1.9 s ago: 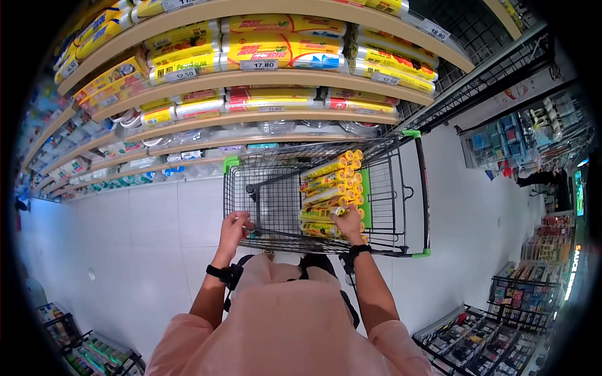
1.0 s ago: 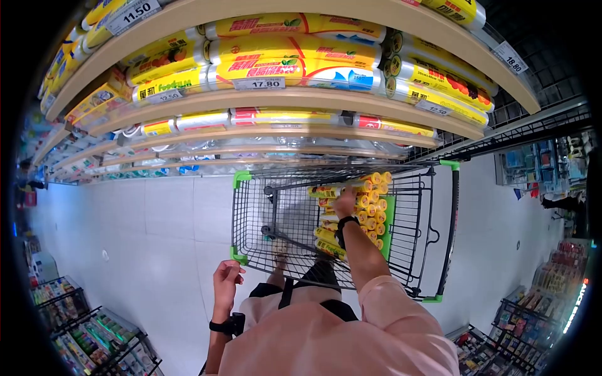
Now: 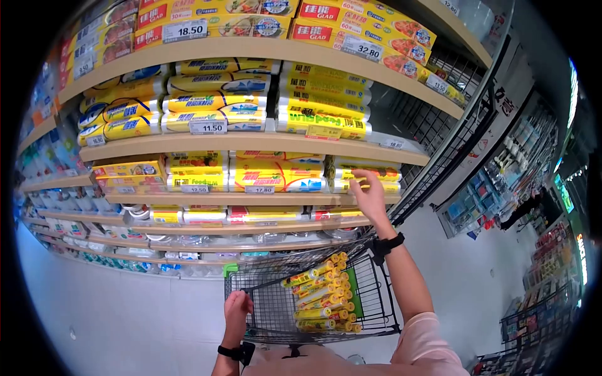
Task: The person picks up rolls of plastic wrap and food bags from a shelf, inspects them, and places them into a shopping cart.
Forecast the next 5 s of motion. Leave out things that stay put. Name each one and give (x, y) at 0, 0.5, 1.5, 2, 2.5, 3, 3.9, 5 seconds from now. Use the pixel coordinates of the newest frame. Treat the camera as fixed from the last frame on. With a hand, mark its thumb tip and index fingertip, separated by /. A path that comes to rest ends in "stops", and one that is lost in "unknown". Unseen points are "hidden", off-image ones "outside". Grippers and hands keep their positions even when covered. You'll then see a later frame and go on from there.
yellow plastic wrap roll: hidden (326, 83) (351, 90) (301, 235) (288, 281) (286, 295) (271, 287) (268, 291)
left hand: (241, 291)/(246, 297) (234, 293)/(240, 298) (231, 293)/(240, 303) (234, 279)/(238, 255) (286, 313)/(257, 288) (293, 316)/(258, 302) (239, 294)/(255, 300) (273, 304)/(254, 287)
right hand: (353, 181)/(354, 174) (355, 88)/(368, 75) (394, 102)/(391, 107) (357, 231)/(354, 220) (315, 264)/(306, 258) (305, 267)/(289, 264) (271, 307)/(276, 270) (269, 320)/(273, 282)

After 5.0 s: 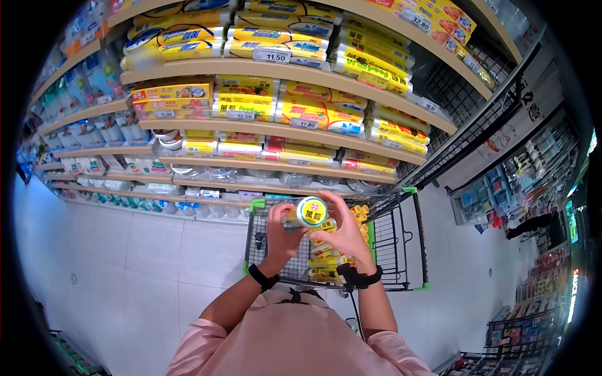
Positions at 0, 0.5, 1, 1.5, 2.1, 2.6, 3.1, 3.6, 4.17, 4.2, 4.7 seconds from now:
yellow plastic wrap roll: (304, 213) (286, 204) (294, 221) (323, 237) (330, 243) (324, 239) stops
left hand: (307, 227)/(293, 206) (289, 216)/(286, 198) (278, 208)/(295, 214) (282, 233)/(294, 243) (262, 238)/(266, 244) (261, 244)/(267, 247) (268, 232)/(270, 243) (247, 228)/(250, 235) (237, 224)/(241, 229) (238, 224)/(241, 229) (245, 226)/(249, 231)
right hand: (309, 234)/(318, 196) (321, 232)/(331, 209) (322, 243)/(326, 213) (338, 234)/(352, 230) (334, 248)/(345, 242) (329, 236)/(336, 232) (329, 245)/(330, 241) (345, 232)/(343, 233) (398, 92)/(403, 77) (398, 86)/(403, 70) (382, 56)/(387, 43)

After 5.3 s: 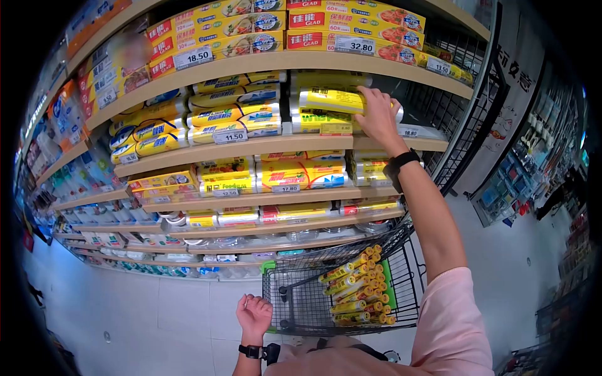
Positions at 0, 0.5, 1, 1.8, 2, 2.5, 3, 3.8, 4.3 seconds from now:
yellow plastic wrap roll: (346, 102) (313, 220) (290, 278) (297, 289) (293, 286) (301, 292) (301, 293) (297, 299) (299, 298)
left hand: (245, 295)/(247, 301) (256, 283)/(270, 280) (251, 284)/(254, 277) (286, 308)/(263, 289) (264, 300)/(248, 285) (258, 292)/(271, 298) (259, 294)/(263, 289) (245, 289)/(265, 301) (250, 292)/(265, 310)
right hand: (359, 114)/(361, 92) (297, 243)/(309, 219) (330, 270)/(321, 265) (337, 270)/(327, 267) (347, 277)/(343, 264) (343, 281)/(342, 267) (342, 280)/(340, 271) (347, 290)/(344, 278) (351, 284)/(342, 282)

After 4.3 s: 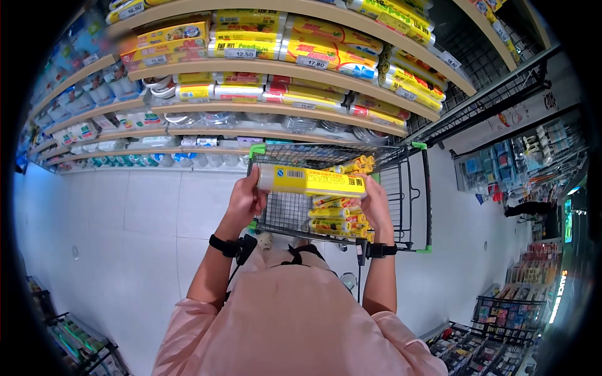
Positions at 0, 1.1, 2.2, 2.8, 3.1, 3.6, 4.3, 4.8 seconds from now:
yellow plastic wrap roll: (311, 181) (348, 220) (330, 199) stops
left hand: (254, 165)/(267, 192) (352, 242)/(355, 202) (289, 196)/(279, 205) (299, 199)/(293, 210) (307, 195)/(301, 206) (303, 195)/(301, 193) (293, 172)/(293, 172) (319, 166)/(319, 166)
right hand: (367, 179)/(355, 176) (348, 184)/(330, 197) (338, 203)/(349, 194) (325, 199)/(334, 191) (339, 201)/(343, 193) (339, 188)/(340, 187) (419, 73)/(419, 63) (425, 23)/(425, 15)

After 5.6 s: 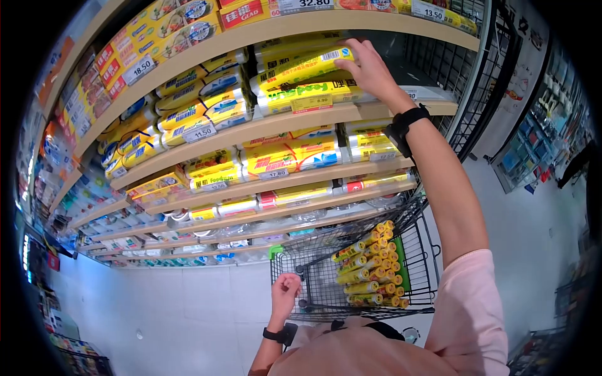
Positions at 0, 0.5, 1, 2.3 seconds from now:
yellow plastic wrap roll: (306, 69) (295, 142) (291, 271) (378, 289)
left hand: (296, 278)/(298, 279) (249, 278)/(253, 291) (262, 282)/(250, 262) (342, 308)/(340, 299)
right hand: (338, 62)/(343, 45) (353, 149)/(355, 129) (334, 268)/(331, 255) (416, 280)/(412, 263)

